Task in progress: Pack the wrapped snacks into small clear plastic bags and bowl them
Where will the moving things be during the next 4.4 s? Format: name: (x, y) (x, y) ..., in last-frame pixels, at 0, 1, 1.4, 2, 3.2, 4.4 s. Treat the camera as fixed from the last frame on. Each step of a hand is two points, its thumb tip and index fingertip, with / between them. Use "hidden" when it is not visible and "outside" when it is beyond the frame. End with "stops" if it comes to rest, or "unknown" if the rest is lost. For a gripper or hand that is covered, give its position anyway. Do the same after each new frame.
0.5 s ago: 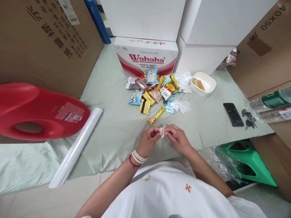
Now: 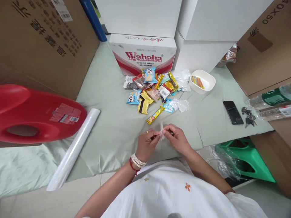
clear plastic wrap piece: (162, 132) (161, 136) (163, 131) (162, 128) (162, 140) (162, 137)
left hand: (161, 134)/(162, 136) (149, 127)/(148, 131) (153, 134)/(151, 135) (145, 128)/(145, 133) (150, 117)/(146, 122) (147, 134)/(149, 134)
right hand: (163, 131)/(164, 134) (166, 131)/(165, 133) (171, 122)/(172, 125) (177, 120)/(176, 125) (175, 138)/(172, 139) (169, 128)/(169, 127)

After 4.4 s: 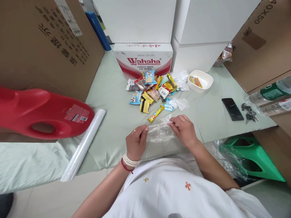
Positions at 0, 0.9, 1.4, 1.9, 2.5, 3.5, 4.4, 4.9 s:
clear plastic wrap piece: (160, 131) (171, 135) (182, 136) (171, 130) (163, 128) (177, 127) (172, 126) (172, 127)
bunch of yellow snack sticks: (171, 81) (171, 81) (171, 81) (171, 81) (171, 81) (170, 79) (164, 70) (156, 72)
left hand: (147, 129)/(149, 130) (161, 129)/(158, 136) (180, 140)/(171, 138) (155, 121)/(154, 131) (144, 119)/(148, 127) (158, 133)/(158, 132) (153, 134)/(157, 132) (153, 135)/(159, 123)
right hand: (168, 123)/(168, 123) (185, 129)/(183, 129) (188, 130)/(186, 131) (188, 125)/(187, 127) (175, 115)/(173, 116) (173, 82)/(176, 82) (164, 75)/(167, 75) (160, 80)/(160, 76)

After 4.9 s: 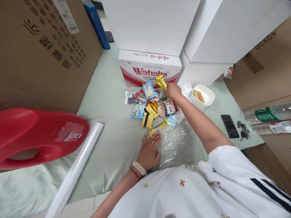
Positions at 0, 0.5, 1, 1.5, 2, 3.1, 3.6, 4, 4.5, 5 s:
clear plastic wrap piece: (176, 145) (179, 155) (176, 154) (179, 156) (178, 151) (173, 136) (174, 137) (170, 137) (173, 136) (171, 138)
bunch of yellow snack sticks: (162, 82) (170, 140) (163, 138) (166, 142) (167, 138) (167, 138) (167, 138) (161, 136) (162, 134) (165, 137)
left hand: (156, 153)/(163, 139) (156, 152)/(161, 136) (156, 151)/(161, 137) (150, 167)/(165, 157) (156, 153)/(158, 153) (158, 134)/(150, 127) (160, 133)/(156, 129) (155, 136)/(153, 134) (163, 144)/(164, 136) (163, 145)/(163, 134)
right hand: (166, 93)/(166, 88) (176, 146)/(171, 137) (170, 147)/(169, 138) (179, 161)/(173, 145) (192, 145)/(188, 146) (160, 121)/(161, 122) (161, 120)/(162, 123) (165, 145)/(158, 142) (167, 147)/(159, 146) (180, 129)/(183, 125)

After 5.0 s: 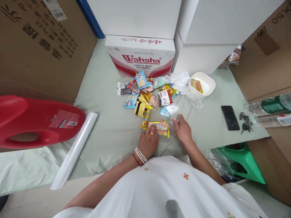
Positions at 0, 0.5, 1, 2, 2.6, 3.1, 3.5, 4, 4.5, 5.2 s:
clear plastic wrap piece: (162, 128) (158, 129) (154, 126) (203, 98) (201, 85) (203, 86) stops
bunch of yellow snack sticks: (160, 128) (158, 128) (156, 125) (203, 98) (201, 85) (203, 86) stops
clear plastic wrap piece: (172, 109) (172, 109) (172, 109) (172, 109) (172, 109) (175, 112) (170, 126) (166, 133) (160, 134) (160, 129)
left hand: (156, 135)/(156, 125) (156, 135)/(160, 126) (148, 138)/(154, 130) (163, 132)/(160, 127) (147, 137)/(144, 132) (152, 133)/(151, 134) (169, 126)/(165, 128) (160, 130)/(158, 132) (153, 124)/(158, 131) (153, 128)/(152, 129)
right hand: (173, 120)/(178, 116) (163, 124)/(163, 126) (153, 136)/(150, 126) (210, 91)/(208, 92) (205, 77)/(203, 76) (177, 110)/(176, 111) (174, 123)/(171, 123) (176, 127)/(172, 125) (164, 128)/(164, 130) (170, 125)/(170, 128)

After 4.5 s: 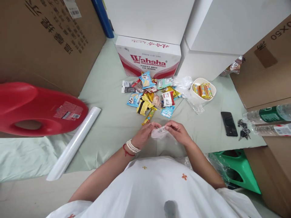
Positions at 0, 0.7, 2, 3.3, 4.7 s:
clear plastic wrap piece: (161, 133) (162, 128) (158, 133) (154, 132) (165, 137)
left hand: (155, 122)/(159, 130) (155, 126)/(154, 127) (154, 122)/(152, 126) (137, 124)/(137, 127) (149, 125)/(148, 127)
right hand: (165, 127)/(164, 129) (172, 125)/(171, 128) (162, 131)/(158, 126) (175, 132)/(176, 131) (173, 131)/(175, 134)

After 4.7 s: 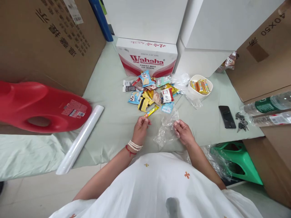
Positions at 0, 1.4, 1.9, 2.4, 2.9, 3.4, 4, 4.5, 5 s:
small tan snack packet: (157, 97) (157, 97) (157, 97) (160, 93) (167, 125) (166, 129) (167, 130) hidden hidden
small light-blue snack packet: (168, 107) (168, 107) (168, 107) (168, 107) (168, 107) (168, 107) (179, 104) (166, 128) (166, 128)
left hand: (150, 118)/(149, 121) (145, 122)/(143, 119) (156, 136)/(155, 120) (158, 139)/(154, 119) (158, 139)/(154, 119) (157, 137)/(154, 122) (155, 135)/(153, 121) (151, 133)/(150, 120) (147, 141)/(151, 140)
right hand: (174, 123)/(176, 126) (182, 116)/(183, 121) (186, 113)/(188, 115) (163, 98)/(163, 93) (168, 128)/(167, 117) (167, 123)/(166, 119) (179, 101)/(183, 101) (171, 128)/(171, 121) (180, 148)/(176, 147)

